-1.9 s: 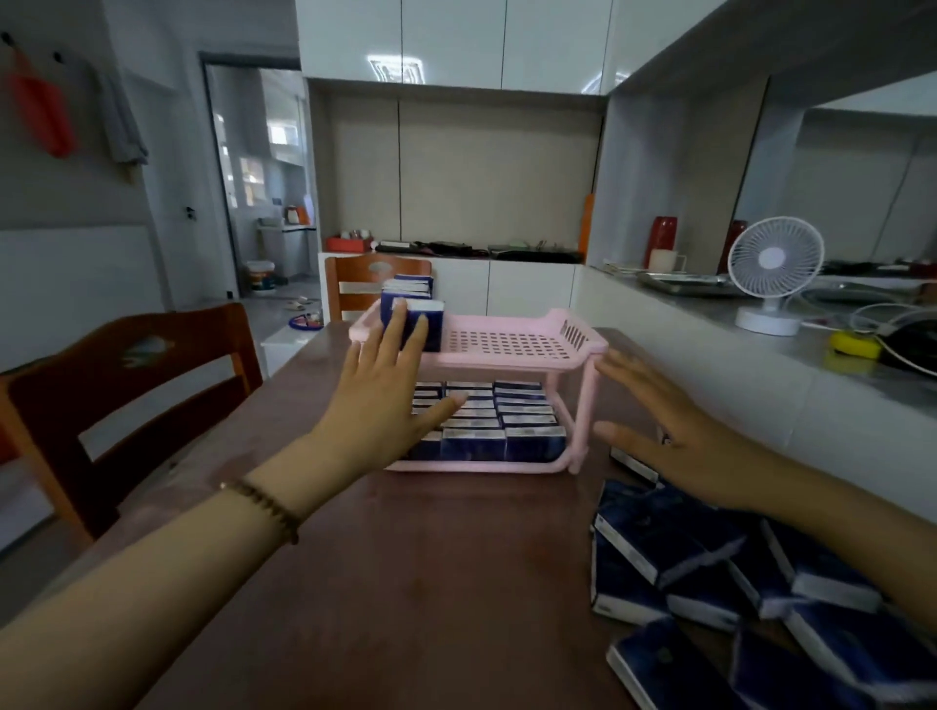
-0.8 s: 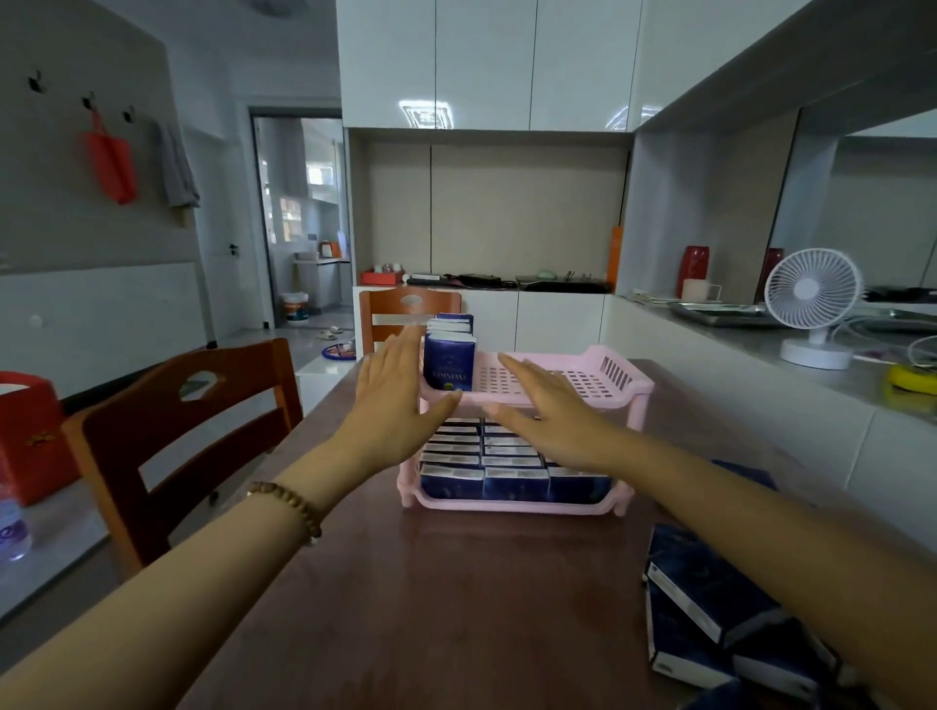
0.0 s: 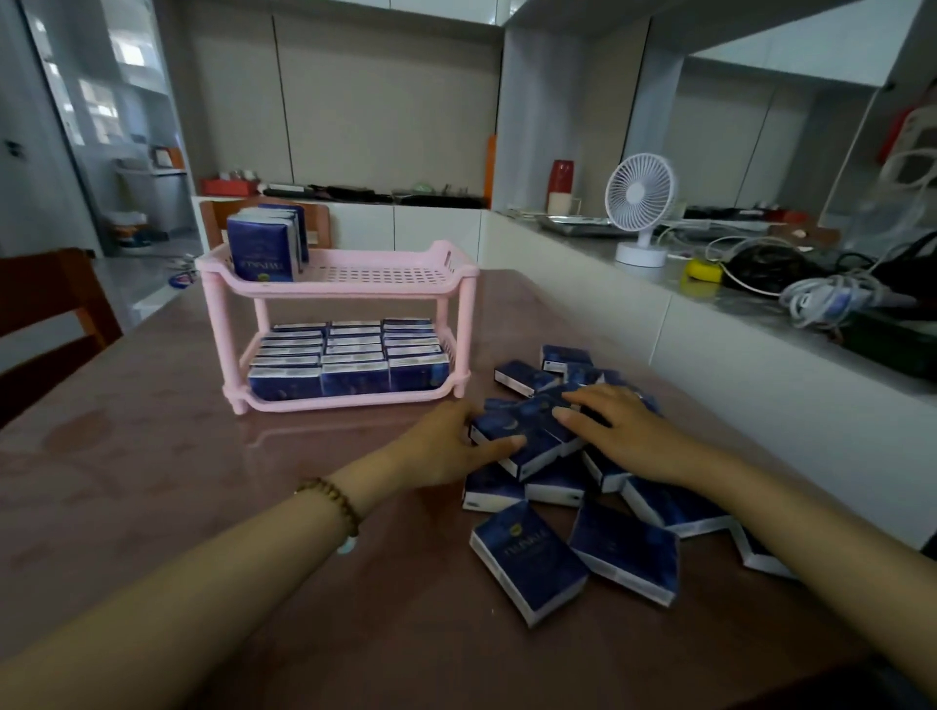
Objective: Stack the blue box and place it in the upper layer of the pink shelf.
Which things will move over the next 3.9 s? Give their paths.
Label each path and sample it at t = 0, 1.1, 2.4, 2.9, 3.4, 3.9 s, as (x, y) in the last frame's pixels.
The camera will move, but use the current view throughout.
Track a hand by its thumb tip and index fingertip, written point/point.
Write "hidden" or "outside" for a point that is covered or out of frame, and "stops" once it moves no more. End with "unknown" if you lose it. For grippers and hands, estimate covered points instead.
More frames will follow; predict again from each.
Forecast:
blue box: (515, 439) (491, 441) (343, 467) (330, 212) (338, 225) (330, 247)
blue box: (556, 417) (551, 432) (330, 414) (315, 156) (330, 183) (321, 208)
left hand: (519, 440)/(496, 436) (485, 410)/(492, 420) (336, 449)/(343, 399) (268, 200)/(250, 122) (287, 163)/(292, 174) (293, 208)/(299, 205)
right hand: (553, 412)/(549, 393) (538, 411)/(531, 380) (350, 462)/(340, 394) (338, 206)/(335, 164) (340, 218)/(338, 190) (329, 238)/(329, 218)

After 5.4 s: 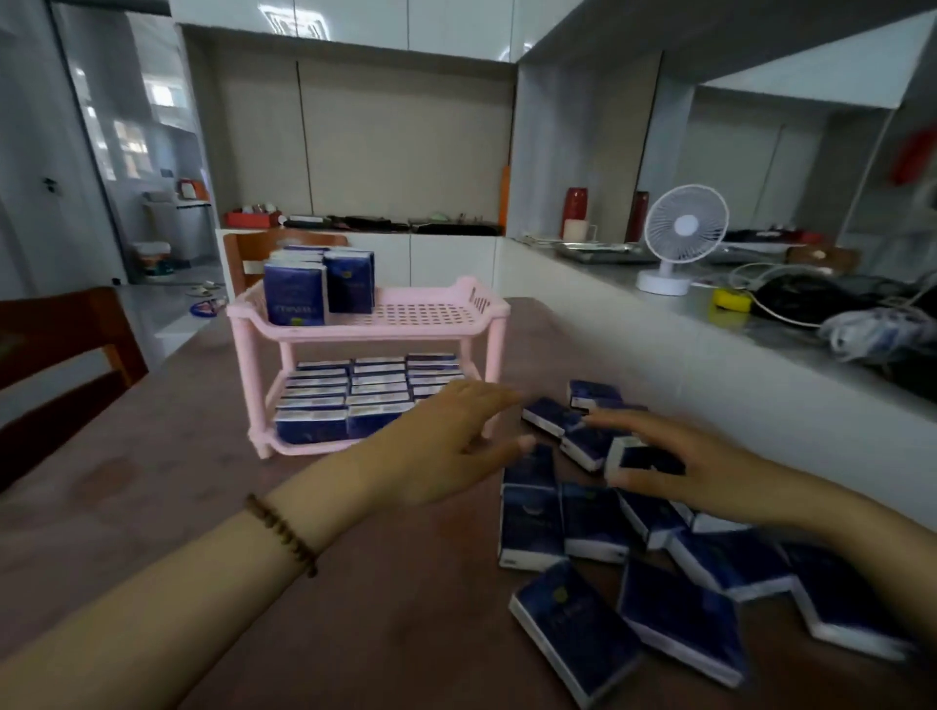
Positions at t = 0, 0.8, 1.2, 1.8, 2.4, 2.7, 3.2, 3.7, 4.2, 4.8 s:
blue box: (651, 515) (606, 508) (460, 499) (427, 508) (464, 502) (460, 491) (396, 262) (362, 285) (354, 291) (346, 289)
blue box: (594, 523) (564, 527) (436, 534) (393, 551) (447, 460) (446, 446) (375, 226) (355, 246) (343, 252) (325, 247)
blue box: (531, 527) (506, 538) (380, 542) (379, 553) stops
blue box: (530, 467) (498, 459) (392, 462) (389, 471) stops
blue box: (575, 631) (543, 646) (401, 643) stops
blue box: (681, 619) (609, 618) (497, 611) stops
blue box: (729, 564) (647, 551) (605, 545) (569, 573) stops
left hand: (529, 440)/(532, 387) (564, 610)/(547, 493) (422, 609)/(426, 492) (402, 584)/(404, 486) (439, 492)/(432, 449) (435, 478)/(435, 434) (317, 265)/(308, 209) (296, 284)/(282, 240) (293, 288)/(282, 242) (285, 327)/(281, 263)
right hand: (607, 474)/(576, 413) (574, 558)/(550, 488) (462, 489)/(446, 451) (420, 511)/(422, 483) (466, 507)/(454, 440) (464, 491)/(460, 436) (405, 257)/(409, 211) (361, 274)/(372, 247) (345, 280)/(364, 250) (360, 292)/(361, 266)

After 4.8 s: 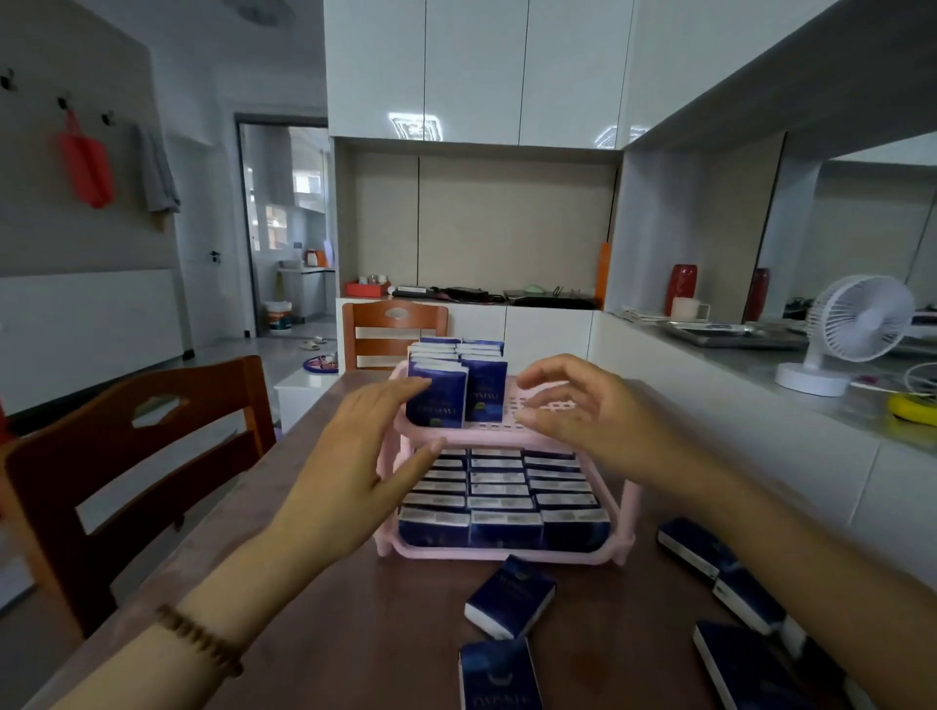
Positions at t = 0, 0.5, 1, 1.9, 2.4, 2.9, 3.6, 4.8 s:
blue box: (499, 678) (497, 679) (485, 656) (472, 621) (498, 539) (525, 365) (492, 397) (495, 396)
blue box: (509, 597) (508, 591) (507, 578) (471, 571) (499, 489) (526, 323) (492, 362) (490, 361)
left hand: (444, 445)/(441, 374) (498, 681)/(496, 660) outside/(466, 637) (456, 649)/(450, 564) (467, 558)/(469, 481) (461, 411)/(444, 348) (457, 414)/(441, 349) outside
right hand: (516, 408)/(515, 378) (536, 596)/(538, 572) (503, 605)/(528, 582) (481, 633)/(490, 545) (510, 550)/(510, 480) (533, 359)/(542, 319) (494, 392)/(506, 352) outside/(616, 701)

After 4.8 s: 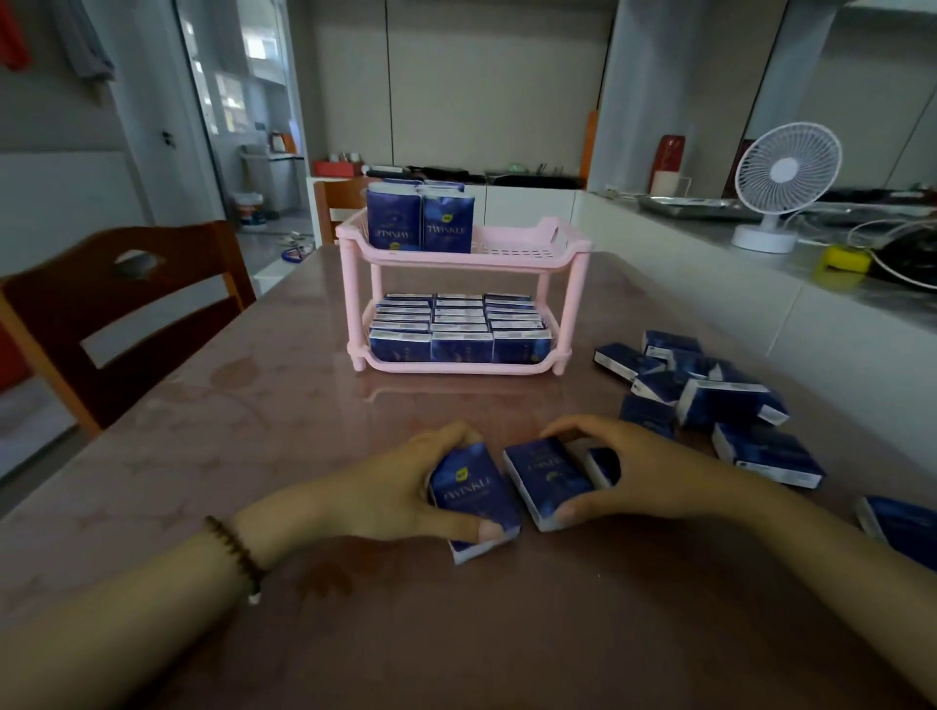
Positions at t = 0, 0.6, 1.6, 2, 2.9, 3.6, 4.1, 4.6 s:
blue box: (473, 501) (450, 414) (494, 307) (507, 127) (480, 187) stops
blue box: (549, 480) (502, 411) (502, 345) (520, 162) (482, 216) stops
left hand: (490, 531)/(482, 471) (439, 378)/(460, 355) (485, 349)/(484, 313) (487, 159)/(479, 140) (440, 174)/(446, 175) (443, 165)/(441, 162) (450, 163)/(450, 157) (459, 166)/(461, 156)
right hand: (551, 520)/(532, 435) (509, 438)/(506, 363) (523, 350)/(516, 307) (536, 159)/(532, 134) (481, 210)/(473, 196) (476, 206)/(472, 177) (485, 212)/(485, 183) (488, 209)/(494, 177)

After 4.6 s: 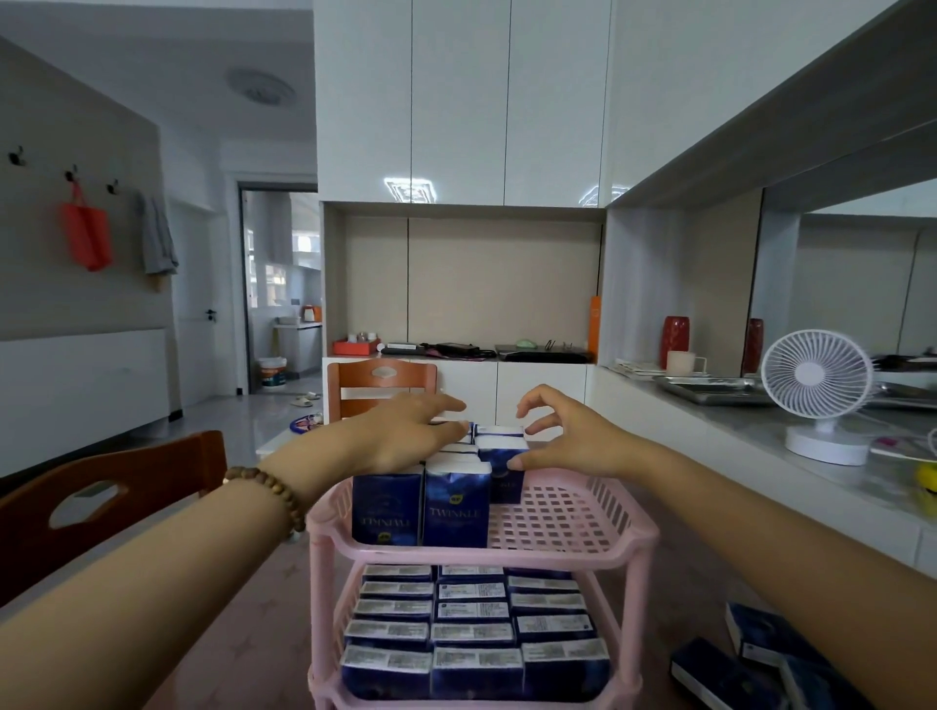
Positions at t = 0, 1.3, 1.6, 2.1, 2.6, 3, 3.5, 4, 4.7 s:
blue box: (502, 470) (531, 452) (509, 463) (502, 466) (504, 475) stops
left hand: (470, 420)/(472, 399) (482, 416)/(497, 422) (482, 417)/(498, 420) (482, 407)/(494, 410) (520, 432)/(522, 405) outside/(699, 640) outside outside outside
right hand: (507, 461)/(512, 418) (528, 460)/(529, 441) (514, 456)/(517, 426) (507, 456)/(526, 420) (549, 449)/(554, 405) outside outside outside outside

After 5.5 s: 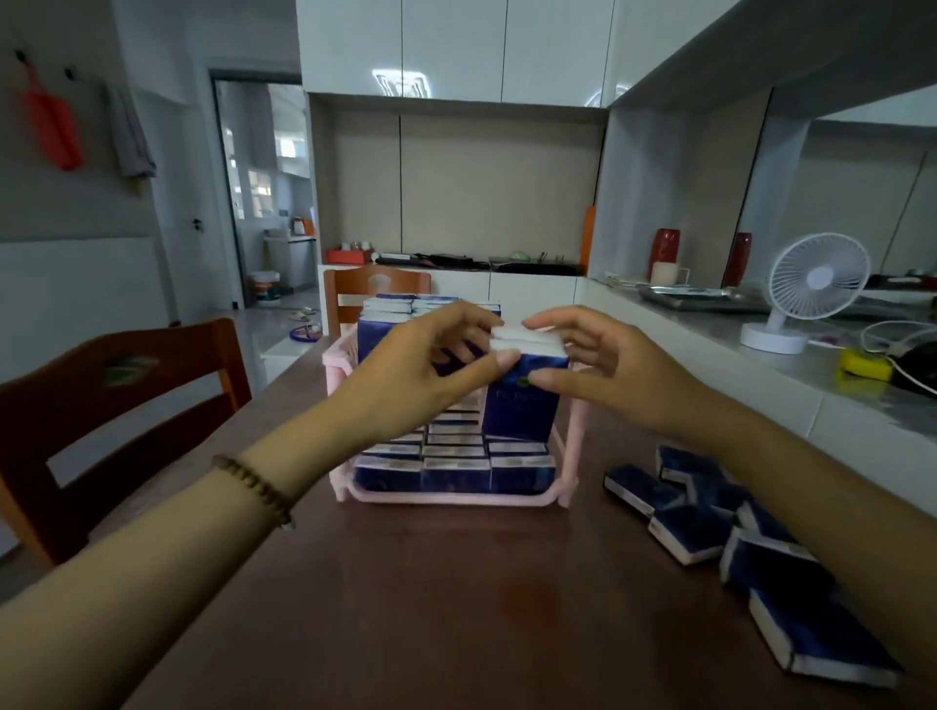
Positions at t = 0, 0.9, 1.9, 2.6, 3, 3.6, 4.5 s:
blue box: (523, 392) (487, 349) hidden (490, 349) (490, 349) (490, 349) hidden
blue box: (526, 338) (482, 312) hidden hidden hidden hidden hidden
blue box: (691, 531) (691, 531) (691, 531) (715, 548) (644, 564) (504, 532) (492, 345)
blue box: (775, 565) (775, 565) (775, 565) (793, 584) (741, 510) (536, 532) (507, 390)
left hand: (511, 353)/(509, 323) (449, 311)/(450, 319) (613, 382)/(614, 332) (717, 570)/(719, 541) (662, 603)/(655, 544) (517, 516)/(502, 499) (483, 378)/(479, 321)
right hand: (538, 377)/(521, 326) (487, 334)/(486, 313) (688, 425)/(664, 377) (808, 581)/(786, 561) (765, 491)/(754, 491) (547, 534)/(551, 494) (524, 384)/(517, 334)

